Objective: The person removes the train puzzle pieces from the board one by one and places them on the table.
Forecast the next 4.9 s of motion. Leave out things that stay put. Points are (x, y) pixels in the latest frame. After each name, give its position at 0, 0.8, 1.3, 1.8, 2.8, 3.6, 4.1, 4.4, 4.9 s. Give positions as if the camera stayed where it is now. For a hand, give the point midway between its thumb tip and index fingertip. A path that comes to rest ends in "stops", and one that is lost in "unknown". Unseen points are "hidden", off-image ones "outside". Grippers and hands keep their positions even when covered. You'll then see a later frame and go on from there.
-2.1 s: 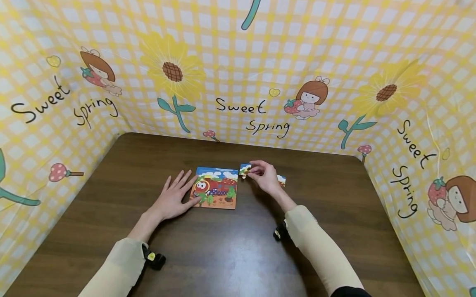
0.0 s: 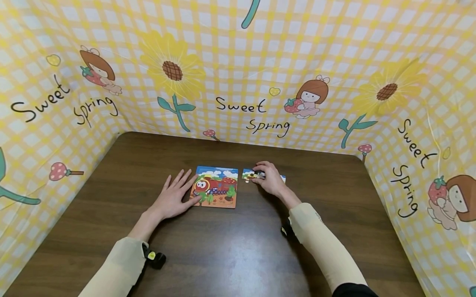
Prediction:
left hand: (193, 185) (193, 185) (193, 185) (196, 187) (203, 192) unknown
right hand: (244, 174) (242, 170) (223, 185) (221, 185) (218, 185) (218, 186) (217, 187) (220, 184) (223, 184)

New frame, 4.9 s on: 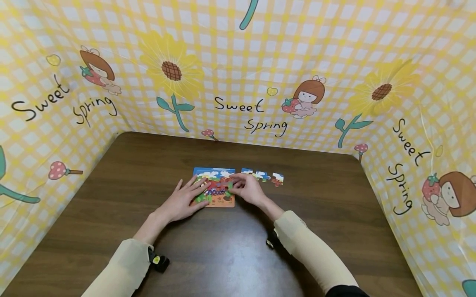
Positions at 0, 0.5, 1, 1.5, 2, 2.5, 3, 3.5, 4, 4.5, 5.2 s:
red and green train-rear puzzle piece: (227, 184) (239, 185) (254, 187) (270, 190) (276, 192) stops
right hand: (221, 183) (234, 183) (250, 185) (266, 188) (271, 191) (272, 191) (271, 192) (273, 190) (268, 182) (253, 176) (221, 180)

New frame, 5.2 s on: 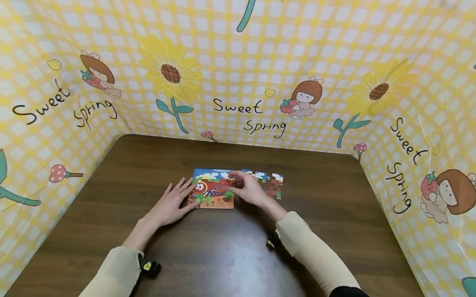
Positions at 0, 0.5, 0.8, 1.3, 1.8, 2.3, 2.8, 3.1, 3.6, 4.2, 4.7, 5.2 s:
red and blue train-body puzzle piece: (213, 189) (213, 189) (214, 189) (214, 189) (213, 189) (214, 188) (222, 188) (233, 188) (249, 190) (260, 190) stops
right hand: (220, 181) (210, 186) (209, 187) (207, 188) (209, 186) (209, 187) (218, 185) (229, 185) (245, 187) (256, 188) stops

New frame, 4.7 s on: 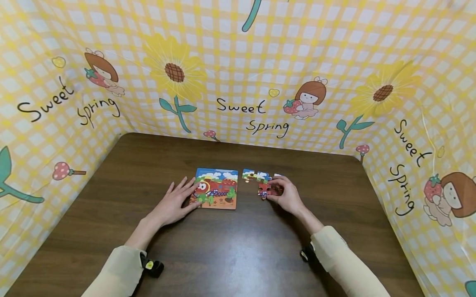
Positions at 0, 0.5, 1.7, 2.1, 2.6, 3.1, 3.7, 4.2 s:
right hand: (259, 190) (259, 189) (249, 171) (234, 169) (211, 175) (199, 186) stops

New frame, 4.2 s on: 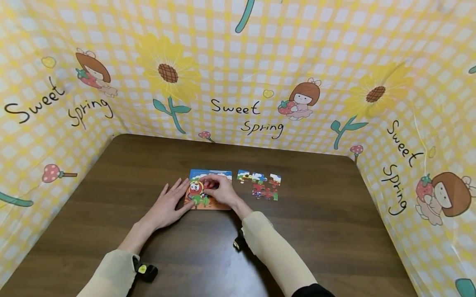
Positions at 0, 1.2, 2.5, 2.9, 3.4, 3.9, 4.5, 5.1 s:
train-face puzzle piece: (196, 187) (197, 186) (235, 185) (241, 188) (242, 189) (243, 190) (243, 189) (245, 186)
right hand: (194, 185) (193, 184) (231, 183) (236, 187) (237, 188) (239, 189) (239, 183) (220, 194)

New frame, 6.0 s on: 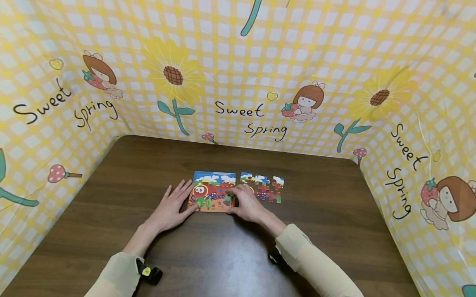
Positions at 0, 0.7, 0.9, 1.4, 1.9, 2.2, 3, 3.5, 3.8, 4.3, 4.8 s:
orange puzzle piece with cactus and rock: (228, 204) (226, 205) (225, 205) (224, 204) (226, 203) (232, 203) (258, 207) (270, 209) (272, 209) stops
right hand: (217, 200) (215, 201) (215, 201) (213, 201) (217, 199) (224, 200) (251, 204) (261, 205) stops

